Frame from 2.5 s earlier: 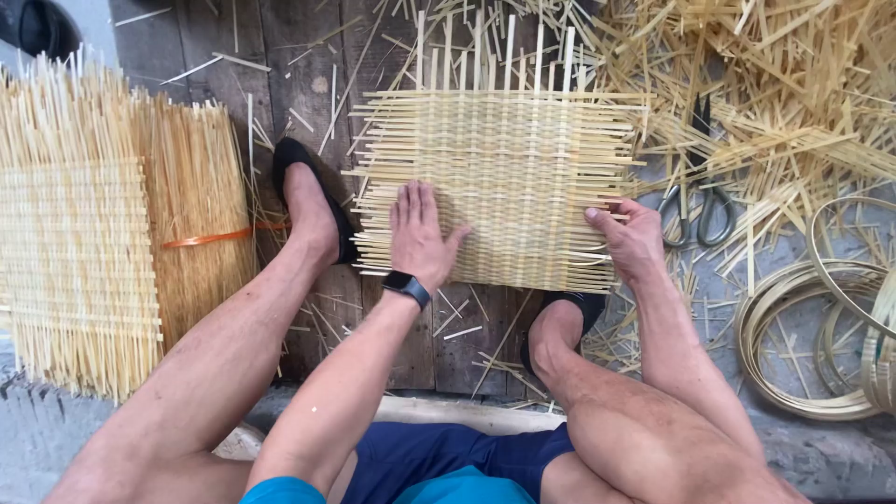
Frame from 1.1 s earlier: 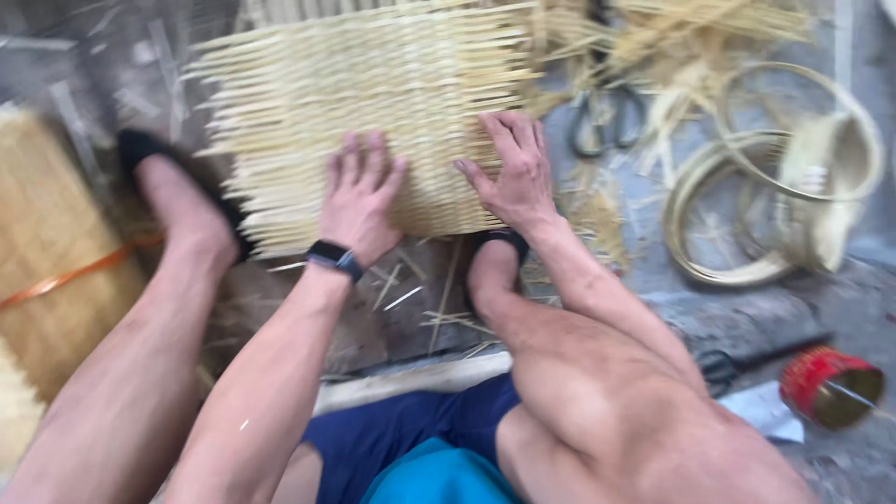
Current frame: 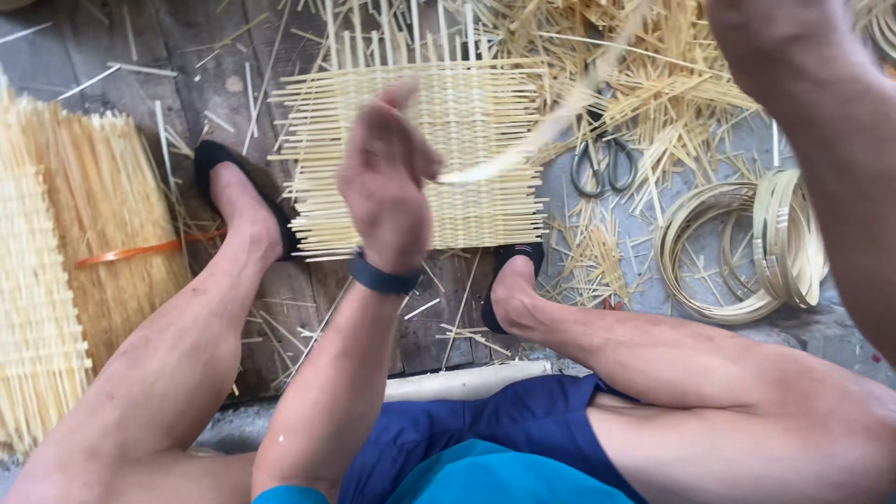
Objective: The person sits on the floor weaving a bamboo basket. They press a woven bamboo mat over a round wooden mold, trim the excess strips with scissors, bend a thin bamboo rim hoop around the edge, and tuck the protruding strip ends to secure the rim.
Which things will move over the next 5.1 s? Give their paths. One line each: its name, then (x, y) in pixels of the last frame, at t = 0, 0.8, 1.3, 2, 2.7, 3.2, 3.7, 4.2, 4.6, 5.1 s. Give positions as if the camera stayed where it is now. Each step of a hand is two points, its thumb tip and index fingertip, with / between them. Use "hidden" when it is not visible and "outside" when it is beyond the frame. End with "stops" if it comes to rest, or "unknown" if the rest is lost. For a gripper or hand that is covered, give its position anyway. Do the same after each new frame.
thin bamboo rim hoop: (553, 119) (436, 181) (486, 239) (443, 125) (409, 162) (410, 165) (420, 167) (418, 173) stops
left hand: (419, 126)/(437, 95) (353, 110)/(381, 120) (316, 113)/(369, 192) (309, 105)/(333, 125) (331, 171)/(321, 164) (335, 183)/(322, 166) (344, 190)/(334, 180) (341, 181)/(335, 183) (388, 120)/(379, 111) (410, 104)/(405, 106)

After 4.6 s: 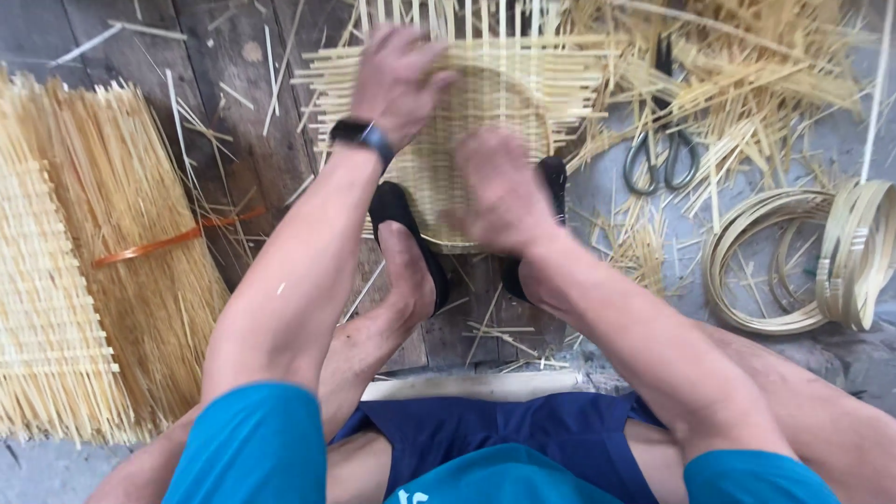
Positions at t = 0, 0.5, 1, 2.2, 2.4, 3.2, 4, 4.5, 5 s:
woven bamboo mat: (459, 143) (465, 139) (463, 134) (451, 149) (462, 151) (444, 123) (458, 147) (461, 141) (452, 154)
thin bamboo rim hoop: (462, 157) (465, 156) (462, 150) (451, 148) (461, 152) (445, 132) (454, 139) (459, 136) (458, 144)
large scissors with gray-green handles: (662, 123) (662, 123) (662, 123) (662, 123) (662, 123) (662, 123) (651, 234) (574, 114) (578, 110)
left hand: (441, 87)/(430, 73) (469, 67)/(462, 68) (474, 56)/(467, 55) (383, 57)/(382, 106) (412, 74)/(396, 85) (444, 173)/(434, 135) (449, 186)/(487, 121) (489, 181)/(451, 82) (469, 201)/(470, 90)
right hand: (458, 209)/(466, 148) (421, 245)/(415, 187) (425, 226)/(421, 183) (432, 40)/(451, 47) (551, 35)/(554, 26) (625, 175)/(660, 149) (601, 268)/(606, 277) (559, 160)/(594, 150) (581, 133)/(599, 138)

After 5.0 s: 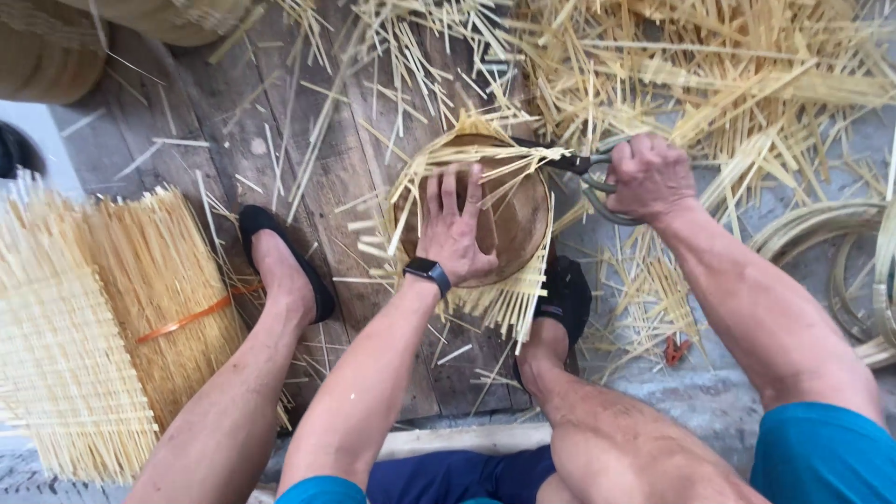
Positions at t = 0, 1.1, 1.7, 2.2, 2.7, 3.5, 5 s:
large scissors with gray-green handles: (581, 165) (562, 155) (589, 176) (575, 164) (565, 170) (584, 167) (548, 158)
left hand: (493, 256)/(472, 165) (483, 252)/(456, 169) (516, 251)/(466, 187) (506, 256)/(487, 198) (491, 277)/(500, 215) (507, 245)/(457, 163) (472, 262)/(486, 180)
right hand: (607, 167)/(627, 169) (578, 155)/(596, 142) (610, 178)/(614, 168) (600, 158)/(613, 168) (597, 148)/(611, 154) (614, 175)/(630, 172) (596, 148)/(604, 148)

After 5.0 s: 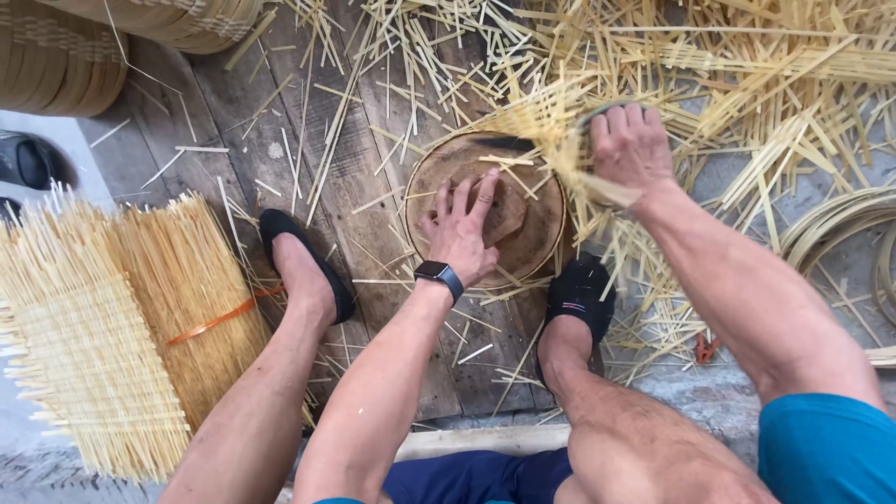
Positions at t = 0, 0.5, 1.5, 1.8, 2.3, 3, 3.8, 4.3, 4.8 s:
large scissors with gray-green handles: (560, 147) (576, 153) (566, 158) (613, 136) (706, 146) (698, 142) (667, 297) (576, 147) (655, 114)
left hand: (485, 256)/(496, 173) (519, 245)/(496, 177) (487, 284)/(514, 213) (496, 276)/(508, 207) (407, 144)/(409, 159) (486, 125)/(479, 136) (531, 241)/(453, 162) (499, 250)/(485, 161) (469, 141)/(444, 121)
right hand: (610, 134)/(618, 133) (620, 168)/(630, 149) (597, 155)/(613, 139) (632, 127)/(642, 125) (669, 204)/(713, 177) (554, 176)/(563, 168) (658, 325)/(658, 320) (604, 166)/(642, 134) (664, 164)/(709, 127)

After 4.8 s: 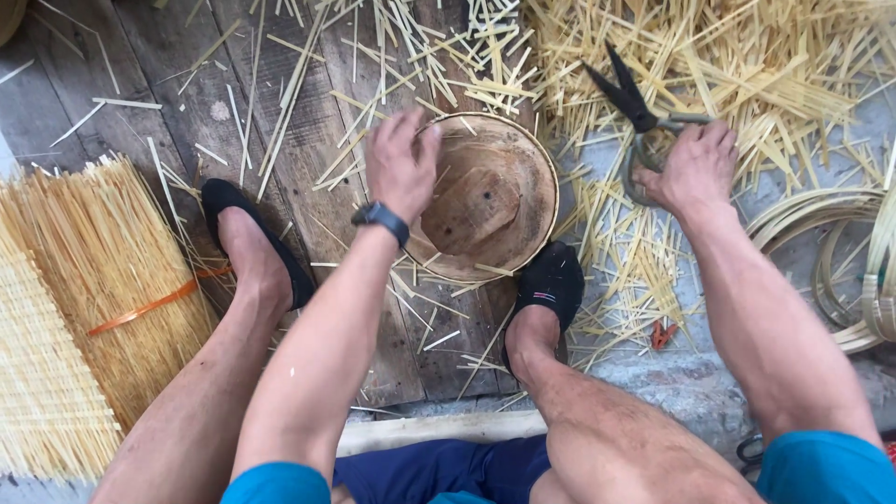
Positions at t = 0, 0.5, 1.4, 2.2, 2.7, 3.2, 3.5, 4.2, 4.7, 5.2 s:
woven bamboo mat: hidden hidden hidden (437, 227) (419, 172) (373, 122) outside outside outside hidden
thin bamboo rim hoop: (477, 199) (477, 194) (484, 183) (449, 220) (419, 171) (375, 120) outside outside outside hidden
round wooden mold: (477, 199) (477, 194) (482, 185) (451, 248) (661, 218) (605, 264) (445, 264) (415, 228) (355, 275) (355, 275)
woven bamboo mat: (39, 350) (39, 350) (39, 350) (39, 350) (39, 350) (39, 350) (39, 350) (39, 350) (39, 350) outside
left hand: (449, 134)/(421, 109) (475, 112)/(459, 115) (414, 219)/(428, 213) (411, 258)/(408, 213) (326, 142)/(339, 155) (429, 198)/(436, 174) (172, 37)/(193, 11) (59, 90)/outside (73, 232)/outside (42, 353)/(26, 348)
right hand: (640, 169)/(685, 136) (540, 160)/(545, 154) (550, 226)/(541, 222) (459, 257)/(510, 180) (709, 219)/(659, 160) (693, 239)/(631, 189) (564, 221)/(509, 217) (566, 237)/(529, 253) (536, 249)/(515, 260) (474, 268)/(463, 270)

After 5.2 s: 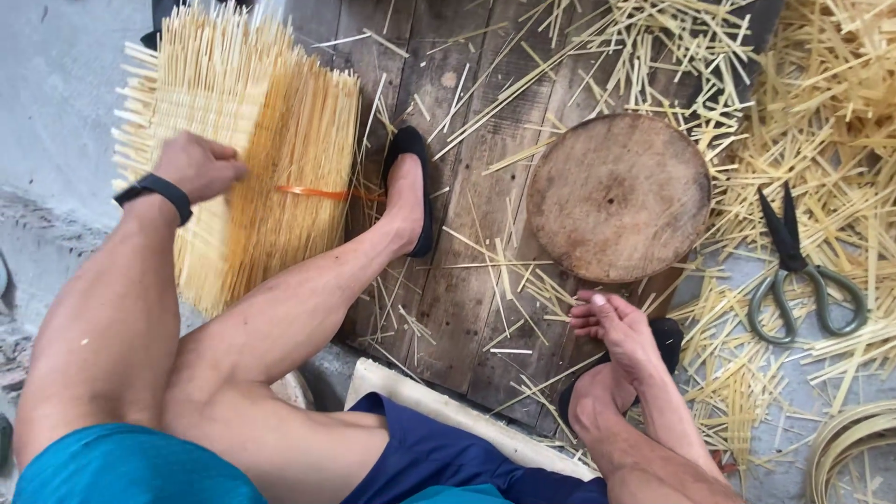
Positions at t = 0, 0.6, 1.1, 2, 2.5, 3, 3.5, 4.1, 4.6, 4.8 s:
woven bamboo mat: (210, 161) (634, 201) (638, 203) (643, 189) (656, 213) stops
thin bamboo rim hoop: hidden hidden hidden hidden outside outside (729, 374) (751, 430) (723, 212) (699, 239)
left hand: (238, 167)/(225, 157) (566, 291)/(610, 270) (572, 231)/(542, 178) (578, 262)/(633, 221) (600, 284)/(642, 227) (856, 339)/outside (721, 206)/(711, 280) (684, 199)/(683, 275) (576, 134)/(585, 173) (597, 134)/(587, 173)
right hand: (594, 298)/(576, 297) (801, 288)/(736, 258) (717, 267)/(766, 258) (795, 306)/(851, 297) outside outside (670, 317)/(690, 308) (683, 286)/(680, 276) outside/(878, 243) outside/(841, 248)

